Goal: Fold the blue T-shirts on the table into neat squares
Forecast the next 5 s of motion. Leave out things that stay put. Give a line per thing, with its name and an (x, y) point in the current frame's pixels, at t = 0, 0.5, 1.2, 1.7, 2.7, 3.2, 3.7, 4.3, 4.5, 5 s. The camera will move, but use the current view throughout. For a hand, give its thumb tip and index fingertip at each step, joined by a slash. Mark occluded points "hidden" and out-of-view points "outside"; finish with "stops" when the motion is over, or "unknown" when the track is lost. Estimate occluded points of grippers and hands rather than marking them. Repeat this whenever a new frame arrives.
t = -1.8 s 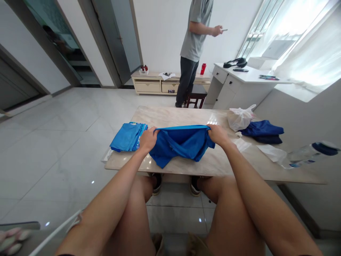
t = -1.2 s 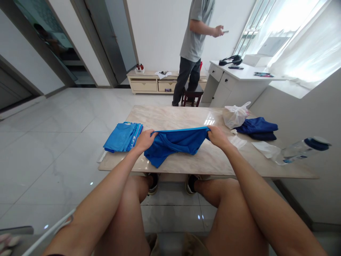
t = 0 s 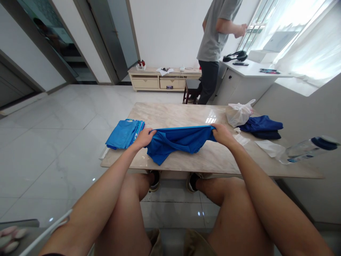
bright blue T-shirt with chest logos: (178, 141) (179, 141) (179, 144) (179, 152) (193, 145) (188, 144) (173, 142) (169, 133) (173, 124) (186, 123)
left hand: (156, 130)/(154, 136) (157, 132)/(154, 137) (151, 128)/(148, 135) (152, 139)/(150, 137) (203, 149)/(196, 152) (194, 129)/(190, 133) (169, 114)/(171, 117) (130, 114)/(129, 122) (108, 89)/(99, 102) (36, 20)/(30, 49)
right hand: (214, 131)/(206, 130) (213, 131)/(206, 130) (222, 127)/(220, 128) (219, 135)/(218, 132) (207, 117)/(205, 121) (204, 119)/(201, 120) (184, 151)/(183, 145) (209, 111)/(209, 116) (217, 106)/(221, 100) outside/(340, 50)

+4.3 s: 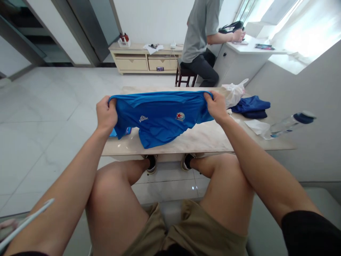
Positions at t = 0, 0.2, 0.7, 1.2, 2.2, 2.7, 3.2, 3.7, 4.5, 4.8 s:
bright blue T-shirt with chest logos: (161, 116) (164, 104) (177, 98) (177, 111) (172, 140) (173, 137) (173, 138) (172, 139) (177, 127) (180, 125)
left hand: (116, 97)/(115, 106) (78, 61)/(69, 77) unknown
right hand: (202, 90)/(201, 96) (210, 82)/(215, 76) outside (329, 25)/(294, 43) (190, 131)/(191, 124) (187, 125)/(189, 118) (190, 129)/(189, 128) (202, 122)/(204, 122) (201, 93)/(203, 91) (217, 138)/(215, 134)

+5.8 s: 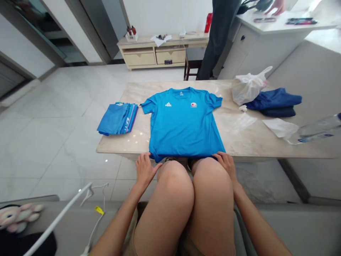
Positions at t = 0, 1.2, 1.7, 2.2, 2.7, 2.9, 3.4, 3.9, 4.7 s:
left hand: (157, 160)/(151, 156) (157, 143)/(156, 142) (160, 148)/(158, 149) (155, 155)/(152, 156) (163, 139)/(164, 138) (156, 145)/(161, 143) (149, 161)/(153, 160) (200, 148)/(197, 134) (130, 154)/(133, 144)
right hand: (215, 159)/(211, 156) (211, 143)/(210, 145) (212, 148)/(213, 150) (216, 164)/(215, 166) (175, 144)/(171, 140) (199, 141)/(191, 137) (231, 159)/(223, 147) (211, 131)/(206, 125) (244, 157)/(240, 145)

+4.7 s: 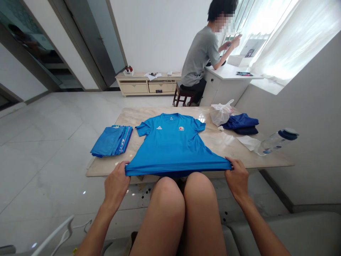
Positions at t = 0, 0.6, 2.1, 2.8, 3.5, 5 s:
bright blue T-shirt with chest logos: (172, 145) (172, 148) (169, 106) (171, 123) (171, 125) (172, 146)
left hand: (125, 173)/(129, 164) (128, 192)/(129, 188) (141, 116)/(142, 110) (138, 139)/(139, 135) (139, 141)/(140, 140) (130, 183)/(133, 183)
right hand: (227, 168)/(222, 158) (222, 191)/(219, 184) (207, 113)/(203, 106) (208, 136)/(207, 132) (204, 138)/(205, 140) (218, 179)/(218, 181)

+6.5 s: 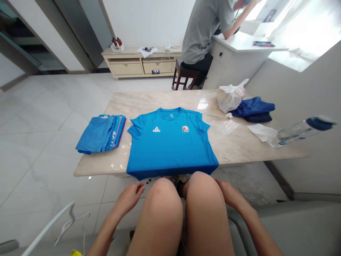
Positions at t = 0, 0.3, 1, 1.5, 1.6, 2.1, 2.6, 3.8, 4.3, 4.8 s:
left hand: (143, 186)/(144, 191) (157, 139)/(157, 132) unknown
right hand: (215, 184)/(212, 183) (194, 141)/(191, 134) (188, 139)/(189, 130) (188, 139)/(189, 131) (188, 139)/(189, 130) (190, 140)/(190, 131) (190, 140)/(190, 131) (194, 143)/(194, 133) stops

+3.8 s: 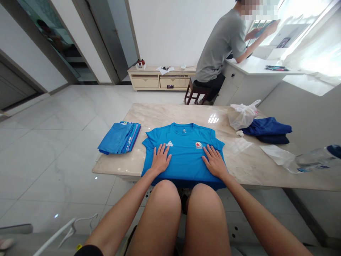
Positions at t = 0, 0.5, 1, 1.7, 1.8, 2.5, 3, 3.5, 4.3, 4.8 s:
left hand: (169, 154)/(169, 146) (149, 142)/(146, 140) (139, 151)/(139, 153) (145, 140)/(142, 138) (144, 139)/(141, 135) (158, 153)/(157, 152) (164, 155)/(164, 152) (161, 156)/(162, 154) (163, 131)/(166, 130) (161, 134)/(162, 130)
right hand: (203, 157)/(203, 146) (204, 157)/(204, 146) (204, 157)/(204, 147) (203, 156)/(203, 148) (203, 156)/(202, 148) (166, 135)/(170, 134) (173, 132)/(172, 132) (176, 143)/(177, 141) unknown

